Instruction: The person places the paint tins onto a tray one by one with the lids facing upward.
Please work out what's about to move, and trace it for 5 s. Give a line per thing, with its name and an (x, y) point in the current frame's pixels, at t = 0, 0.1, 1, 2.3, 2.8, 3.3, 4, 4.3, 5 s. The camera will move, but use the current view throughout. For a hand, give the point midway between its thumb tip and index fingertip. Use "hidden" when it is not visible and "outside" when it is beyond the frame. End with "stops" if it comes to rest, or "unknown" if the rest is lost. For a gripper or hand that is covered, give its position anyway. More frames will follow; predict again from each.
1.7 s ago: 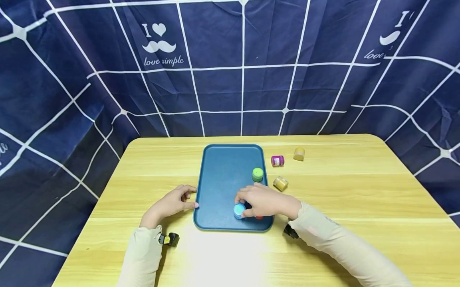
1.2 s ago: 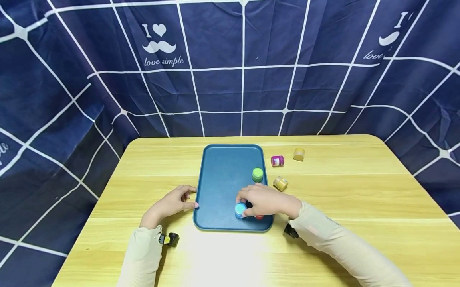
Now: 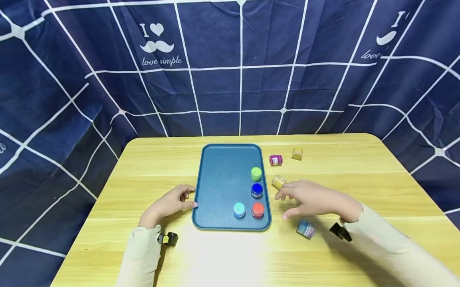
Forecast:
light blue paint tin: (305, 229) (305, 229) (305, 229) (305, 229) (304, 227) (296, 212) (285, 197) (277, 194) (259, 188)
right hand: (287, 210) (291, 213) (310, 228) (310, 232) (309, 228) (302, 214) (291, 200) (283, 196) (266, 191)

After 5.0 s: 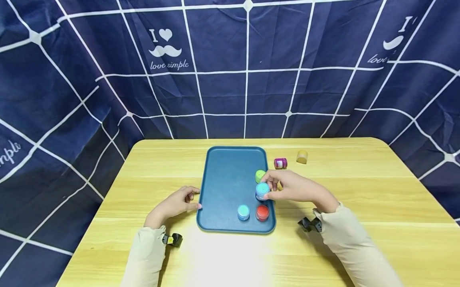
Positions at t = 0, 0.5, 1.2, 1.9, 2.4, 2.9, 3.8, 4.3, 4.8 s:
light blue paint tin: (263, 191) (253, 189) (246, 189) (243, 191) stops
right hand: (270, 194) (261, 190) (254, 189) (251, 189) (251, 190) (261, 181) (288, 161) stops

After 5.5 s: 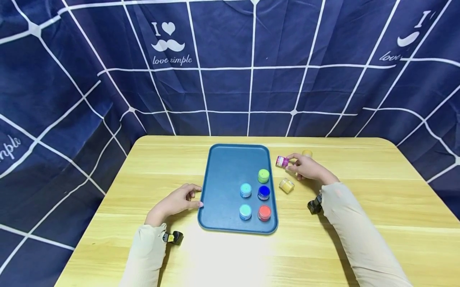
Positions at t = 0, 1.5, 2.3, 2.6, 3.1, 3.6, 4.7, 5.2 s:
magenta paint tin: (282, 162) (279, 157) (265, 157) (261, 158) (261, 159) (262, 159) stops
right hand: (295, 165) (292, 159) (278, 158) (274, 159) stops

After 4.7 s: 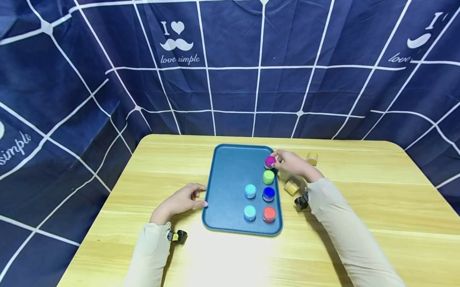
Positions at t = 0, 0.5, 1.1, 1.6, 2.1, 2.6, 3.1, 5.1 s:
yellow paint tin: (291, 187) (291, 187) (291, 187) (291, 187) (291, 187) (291, 187) (291, 186) (282, 167)
right hand: (279, 161) (278, 161) (281, 155) (291, 167) (298, 183) (298, 189) (298, 188) (291, 168)

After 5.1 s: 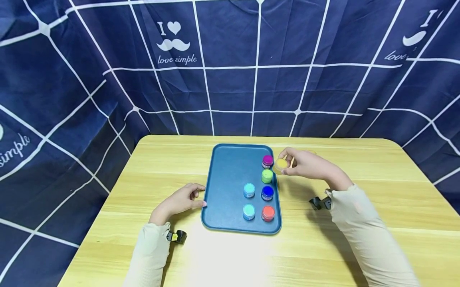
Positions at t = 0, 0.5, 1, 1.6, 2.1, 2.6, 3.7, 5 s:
yellow paint tin: (280, 166) (274, 163) (262, 161) (252, 167) (250, 169) stops
right hand: (289, 167) (283, 163) (270, 161) (258, 167) (256, 168) (254, 170) (256, 169) (302, 148)

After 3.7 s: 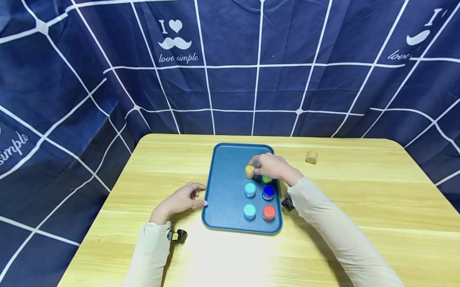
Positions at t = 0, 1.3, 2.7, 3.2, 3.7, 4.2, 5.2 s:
yellow paint tin: (311, 157) hidden (310, 157) (310, 157) (309, 157) (310, 154) (299, 148)
right hand: (257, 169) (304, 148) (315, 159) (316, 158) (316, 157) (316, 153) (306, 147)

